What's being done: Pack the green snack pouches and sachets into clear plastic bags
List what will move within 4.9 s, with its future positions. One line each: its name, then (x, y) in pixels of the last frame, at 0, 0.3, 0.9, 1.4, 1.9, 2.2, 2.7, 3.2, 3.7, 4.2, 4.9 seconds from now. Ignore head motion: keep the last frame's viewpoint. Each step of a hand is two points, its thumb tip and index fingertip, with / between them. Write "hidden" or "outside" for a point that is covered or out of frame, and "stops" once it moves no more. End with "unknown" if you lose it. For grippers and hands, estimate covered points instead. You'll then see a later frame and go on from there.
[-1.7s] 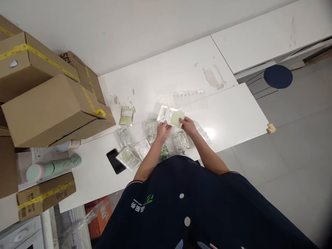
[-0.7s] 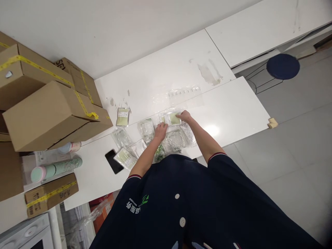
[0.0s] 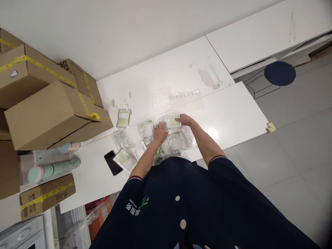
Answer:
pale green foil sachet: (172, 121) (172, 120) (171, 108) (170, 107) (171, 108) (172, 107) (168, 115) (166, 110) (164, 110) (164, 110) (161, 152)
left hand: (167, 132)/(166, 123) (163, 126)/(168, 122) (163, 110)/(165, 105) (164, 119)/(168, 111) (165, 117)/(167, 108) (164, 117)/(166, 111) (161, 116)/(162, 111) (163, 123)/(168, 117) (163, 124)/(167, 117) (159, 118)/(157, 119) (160, 135)/(156, 127)
right hand: (172, 120)/(175, 119) (177, 117)/(179, 115) (176, 110)/(179, 112) (175, 108)/(178, 111) (174, 107)/(177, 110) (181, 112)/(177, 104) (174, 116)/(174, 119) (174, 112)/(174, 114) (166, 113)/(167, 106) (167, 115)/(168, 115) (168, 133)/(166, 130)

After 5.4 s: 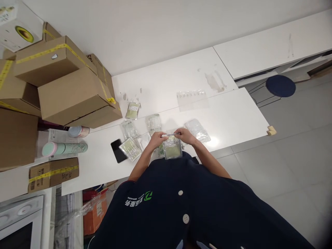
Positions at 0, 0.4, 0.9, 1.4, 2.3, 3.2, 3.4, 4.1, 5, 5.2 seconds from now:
pale green foil sachet: (172, 147) (173, 134) (170, 120) (167, 118) stops
green sachet with silver back: (133, 111) (133, 111) (133, 111) (133, 108) (133, 103) (182, 125) (193, 119) (188, 106) (186, 111) (187, 111)
clear plastic bag: (192, 100) (192, 100) (192, 100) (192, 100) (198, 105) (191, 80) stops
left hand: (168, 137)/(168, 136) (168, 126)/(167, 127) (144, 115)/(139, 111) (136, 115)/(132, 109) (134, 108)/(134, 109) (176, 122)/(173, 125) (181, 118)/(181, 118) (172, 113)/(174, 108) (180, 115)/(182, 112) (182, 116)/(183, 112)
right hand: (175, 135)/(174, 136) (174, 123)/(175, 123) (173, 114)/(174, 114) (175, 106)/(180, 106) (216, 98)/(213, 108) (184, 122)/(185, 122) (198, 116)/(199, 118) (194, 105)/(198, 107) (192, 116)/(188, 110) (191, 118)/(188, 110)

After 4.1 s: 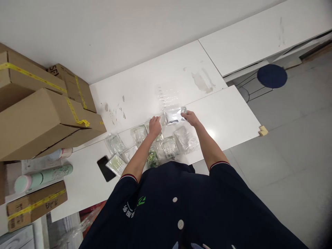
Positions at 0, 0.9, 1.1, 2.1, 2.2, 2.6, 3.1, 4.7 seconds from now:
green sachet with silver back: (175, 115) (174, 119) (175, 119) (172, 115) (172, 115) (171, 119) (169, 116) (165, 101)
clear plastic bag: (168, 97) (168, 97) (168, 97) (168, 97) (168, 97) (168, 97) (168, 97) (164, 91)
left hand: (158, 124)/(161, 117) (168, 124)/(170, 120) (169, 125)/(171, 120) (163, 118)/(165, 117) (163, 118)/(164, 116) (163, 121)/(163, 121) (161, 113)/(160, 117) (158, 106)/(158, 108)
right hand: (180, 113)/(185, 116) (180, 124)/(176, 117) (180, 126)/(176, 117) (179, 116)/(177, 114) (178, 116)/(178, 115) (178, 118)/(177, 119) (175, 111)/(176, 114) (171, 112)/(167, 107)

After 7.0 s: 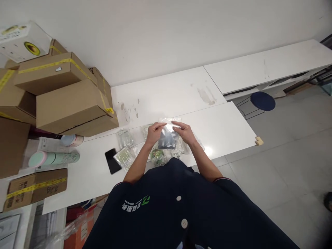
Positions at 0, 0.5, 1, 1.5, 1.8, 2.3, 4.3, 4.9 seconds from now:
green sachet with silver back: (168, 136) (168, 136) (172, 151) (178, 131) (176, 125) stops
clear plastic bag: (168, 134) (168, 136) (173, 150) (178, 130) (177, 124) stops
bunch of clear plastic bags: (191, 138) (191, 138) (191, 138) (191, 138) (191, 138) (191, 138) hidden (200, 128)
left hand: (164, 125)/(166, 122) (164, 131)/(165, 129) (166, 141)/(166, 141) unknown
right hand: (173, 128)/(171, 122) (173, 130)/(174, 130) (174, 140)/(175, 141) (185, 123)/(183, 126) (184, 119)/(182, 121) (196, 132)/(197, 130) unknown

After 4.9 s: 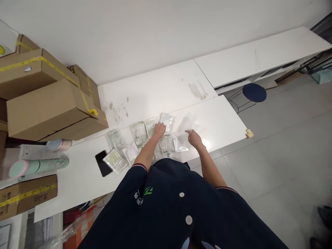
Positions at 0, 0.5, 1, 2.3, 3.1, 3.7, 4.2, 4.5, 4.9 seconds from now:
bunch of clear plastic bags: (191, 124) (192, 103) (199, 98) (178, 119) (173, 113) (145, 120) (141, 125) (142, 133) (140, 141)
bagged green snack pouch: (139, 131) (139, 131) (139, 131) (139, 131) (139, 131) (125, 131) (124, 136) (132, 136) (139, 134)
green avocado-print snack pouch: (167, 144) (167, 144) (167, 144) (165, 136) (167, 139) stops
left hand: (164, 128)/(167, 127) (171, 107)/(170, 110) (160, 145)/(156, 149) (154, 139)/(155, 136) (135, 126)/(133, 125) (122, 125)/(120, 128) (117, 123)/(114, 127) (116, 121)/(113, 126) (139, 121)/(138, 126)
right hand: (190, 135)/(186, 130) (176, 120)/(180, 109) (193, 107)/(191, 101) (181, 120)/(180, 117) (162, 120)/(161, 115) (152, 114)/(153, 117) (154, 110)/(154, 111) (156, 120)/(157, 122) (145, 125)/(147, 126)

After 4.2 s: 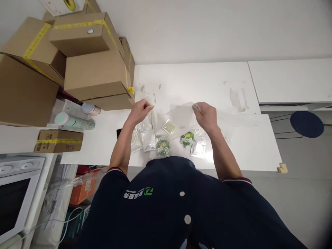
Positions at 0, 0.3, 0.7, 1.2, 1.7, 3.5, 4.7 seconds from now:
bunch of clear plastic bags: (176, 116) (177, 127) (172, 134) (226, 94) hidden (219, 110) (215, 112)
bagged green snack pouch: (151, 120) (159, 123) (163, 123) (166, 122) stops
bagged dark green snack pouch: (162, 145) (162, 145) (162, 145) (162, 145) (162, 145) (162, 145) (163, 137)
bagged whitish sachet: (138, 120) (138, 120) (138, 120) (138, 120) (138, 118) (148, 125) (148, 125)
left hand: (152, 106)/(148, 109) (153, 104)/(149, 108) (177, 112)/(174, 116) (161, 127)/(161, 130) (144, 121)/(144, 123) (146, 151)/(143, 153) (134, 150)/(132, 150)
right hand: (195, 105)/(192, 107) (194, 117)/(193, 119) (180, 118)/(181, 119) (214, 99)/(217, 102) unknown

